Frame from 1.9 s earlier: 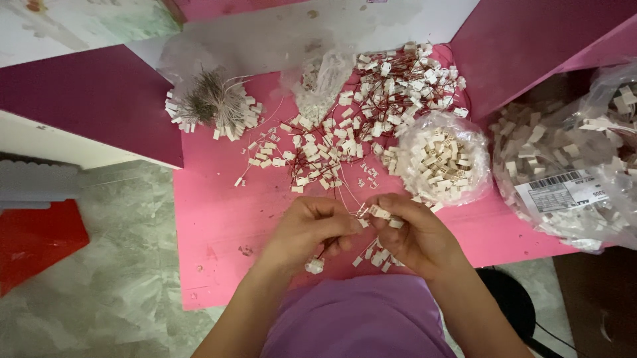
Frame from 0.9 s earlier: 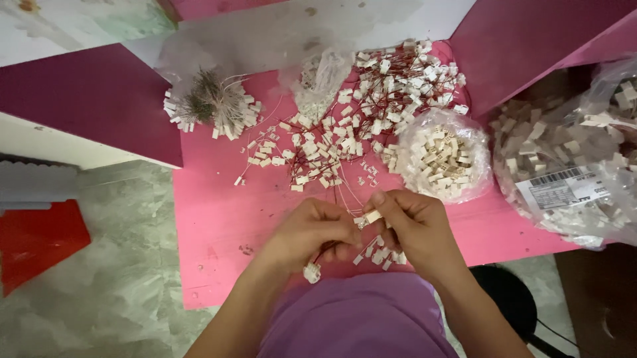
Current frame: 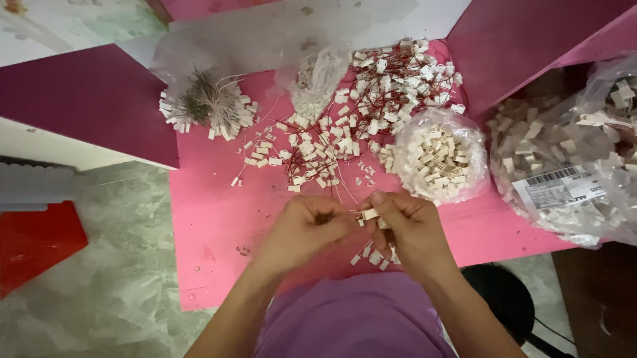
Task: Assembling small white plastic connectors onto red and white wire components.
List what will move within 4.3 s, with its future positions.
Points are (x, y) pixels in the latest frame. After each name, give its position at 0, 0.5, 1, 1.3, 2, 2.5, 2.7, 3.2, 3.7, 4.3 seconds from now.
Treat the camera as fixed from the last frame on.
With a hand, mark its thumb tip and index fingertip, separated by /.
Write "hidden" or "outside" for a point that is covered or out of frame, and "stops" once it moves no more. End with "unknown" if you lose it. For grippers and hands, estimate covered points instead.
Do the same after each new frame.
white plastic connector housing: (369, 214) (367, 218) (395, 229) (397, 224) (376, 201) (375, 205) (374, 208) (376, 203) (377, 207) (407, 188)
red wire with white plug: (352, 213) (361, 223) (368, 230) (373, 223) (369, 215) (368, 216) (367, 217) (369, 216) (371, 206) (374, 195)
left hand: (349, 225)/(352, 231) (353, 219)/(353, 223) (357, 186)/(351, 182) (361, 185)/(357, 183) (363, 185)/(362, 181) (367, 195)/(366, 189) (366, 198)/(362, 192) (364, 209)/(369, 198) (366, 214)/(369, 200) (322, 171)/(322, 168)
right hand: (378, 196)/(362, 211) (376, 201)/(364, 223) (399, 215)/(396, 234) (398, 211)/(400, 231) (378, 189)/(371, 192) (378, 194)/(370, 196) (374, 197)/(367, 202) (386, 187)/(387, 202) (386, 191)/(391, 206) (413, 171)/(408, 185)

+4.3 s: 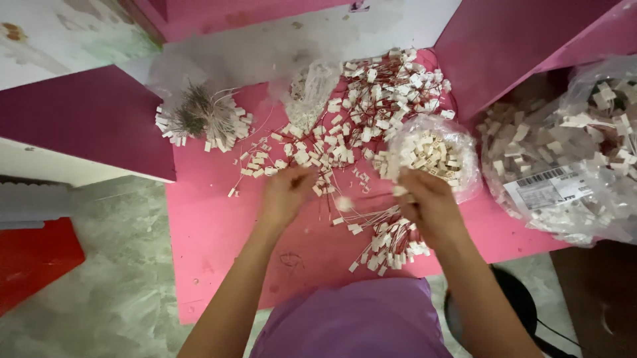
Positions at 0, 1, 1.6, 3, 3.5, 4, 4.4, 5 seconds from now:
white plastic connector housing: (399, 190) (384, 211) (349, 230) (381, 212) (379, 219) (379, 212) stops
red wire with white plug: (366, 198) (365, 226) (331, 250) (352, 235) (357, 236) (363, 226) (359, 244) (357, 240)
white wire with white plug: hidden hidden (333, 187) (339, 230) (321, 247) (311, 263) (308, 258) (307, 257)
left hand: (315, 176)/(316, 173) (305, 156)/(302, 156) (334, 179)/(334, 178) (351, 202)/(353, 201) (356, 218)/(360, 221) (351, 233)/(352, 237) (350, 231)/(349, 238) (349, 229)/(341, 237)
right hand: (404, 174)/(399, 187) (383, 193)/(379, 205) (339, 211)/(332, 215) (378, 184)/(368, 189) (373, 191)/(363, 200) (390, 186)/(376, 210) (383, 187)/(377, 210) (374, 187)/(372, 210)

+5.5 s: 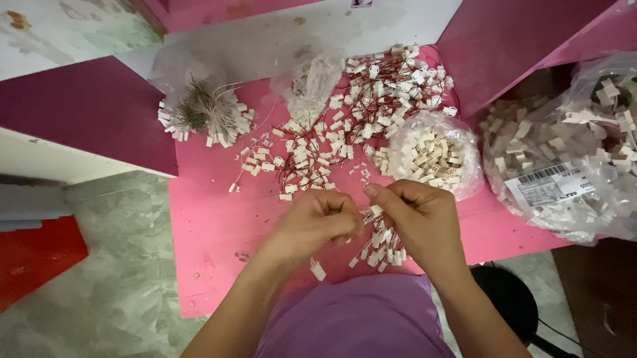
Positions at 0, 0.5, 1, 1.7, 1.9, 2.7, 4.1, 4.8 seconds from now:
red wire with white plug: (358, 227) (358, 229) (367, 215) (369, 212) (365, 221) hidden hidden hidden
white wire with white plug: (314, 258) (313, 257) (365, 213) (375, 219) (341, 214) (346, 210) (347, 208) (342, 205)
left hand: (358, 226)/(356, 233) (354, 225)/(355, 230) (351, 215)/(362, 213) (364, 228)/(363, 221) (358, 218)/(358, 206) (353, 216)/(345, 215) (358, 215)/(351, 210) (358, 208)/(357, 202)
right hand: (372, 190)/(376, 211) (372, 191)/(374, 211) (401, 186)/(385, 196) (408, 195)/(390, 197) (392, 193)/(377, 201) (375, 198)/(365, 201) (371, 195)/(361, 204) (378, 190)/(363, 202)

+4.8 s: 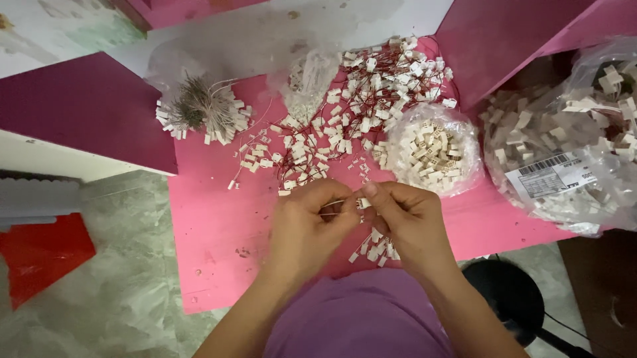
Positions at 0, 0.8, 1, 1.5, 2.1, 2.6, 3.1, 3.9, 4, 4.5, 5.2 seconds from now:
white plastic connector housing: (365, 203) (397, 211) (397, 213) (386, 209) (375, 211) (367, 200) (368, 210) (362, 212) (362, 213) (368, 218) (380, 226)
white wire with white plug: (336, 203) (368, 212) (371, 216) (355, 212) (341, 231) hidden hidden hidden hidden hidden (364, 225)
left hand: (352, 205)/(351, 199) (324, 182)/(323, 176) (341, 182)/(339, 179) (367, 185)/(367, 181) (364, 200)/(367, 192) (359, 210)/(353, 197) (354, 218)/(357, 204) (350, 220)/(350, 206) (352, 222)/(353, 207) (359, 224)/(364, 211) (359, 231)/(363, 224)
right hand: (373, 187)/(358, 199) (400, 195)/(400, 218) (402, 199)/(395, 212) (388, 195)/(381, 203) (374, 197)/(367, 202) (376, 185)/(382, 201) (376, 195)/(381, 211) (369, 197)/(373, 210) (367, 199)/(373, 212) (370, 202)/(377, 221) (385, 207)/(388, 221)

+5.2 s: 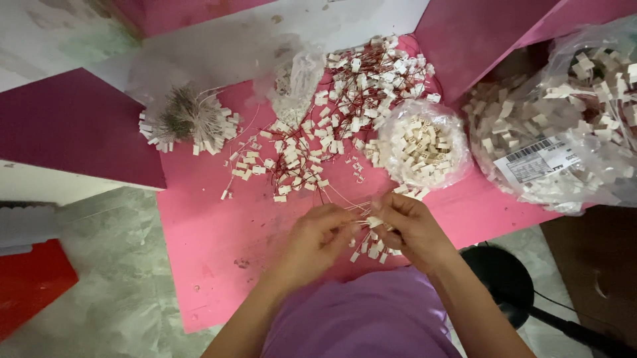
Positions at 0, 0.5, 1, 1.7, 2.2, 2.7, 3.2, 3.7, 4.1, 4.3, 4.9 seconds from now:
red wire with white plug: hidden hidden hidden (283, 201) (295, 220) (316, 201) (315, 223) (327, 222) (330, 226) (329, 226) (315, 221)
left hand: (355, 227)/(358, 220) (392, 228)/(383, 227) (313, 197)/(314, 190) (290, 198)/(288, 193) (282, 210)/(291, 217) (316, 206)/(323, 207) (322, 196)/(330, 192) (336, 214)/(337, 213) (335, 212)/(340, 215) (337, 212)/(341, 215) (320, 216)/(317, 223)
right hand: (377, 203)/(382, 215) (433, 210)/(425, 218) (363, 222)/(360, 218) (358, 215)/(354, 216) (315, 218)/(306, 200) (326, 211)/(322, 221) (350, 197)/(342, 192) (349, 198)/(340, 196) (353, 192)/(342, 194) (354, 192)/(342, 193) (350, 216)/(344, 201)

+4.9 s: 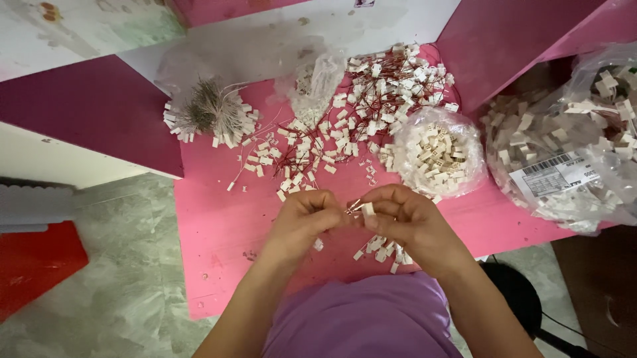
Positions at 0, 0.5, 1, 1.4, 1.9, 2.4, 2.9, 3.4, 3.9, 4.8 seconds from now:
red wire with white plug: (335, 221) (347, 214) (354, 213) (353, 214) (375, 234) (373, 231) (369, 226) (386, 220) (390, 235) (366, 216)
white plastic connector housing: (368, 209) (370, 213) (365, 213) (359, 220) (394, 234) (395, 226) (388, 222) (412, 216) (406, 225) (384, 212)
left hand: (341, 216)/(337, 222) (349, 224)/(337, 232) (354, 223)/(339, 232) (355, 221)/(349, 231) (362, 186)/(364, 189) (362, 181)/(365, 174) (361, 190)/(358, 187) (353, 199)/(355, 195) (370, 207)/(366, 201) (378, 219)/(382, 204)
right hand: (370, 218)/(364, 203) (385, 211)/(372, 202) (378, 212)/(367, 205) (368, 218)/(357, 208) (402, 225)/(392, 226) (398, 220)/(391, 223) (393, 213)/(387, 220) (414, 208)/(406, 212) (409, 214)/(400, 221) (396, 207)/(389, 207)

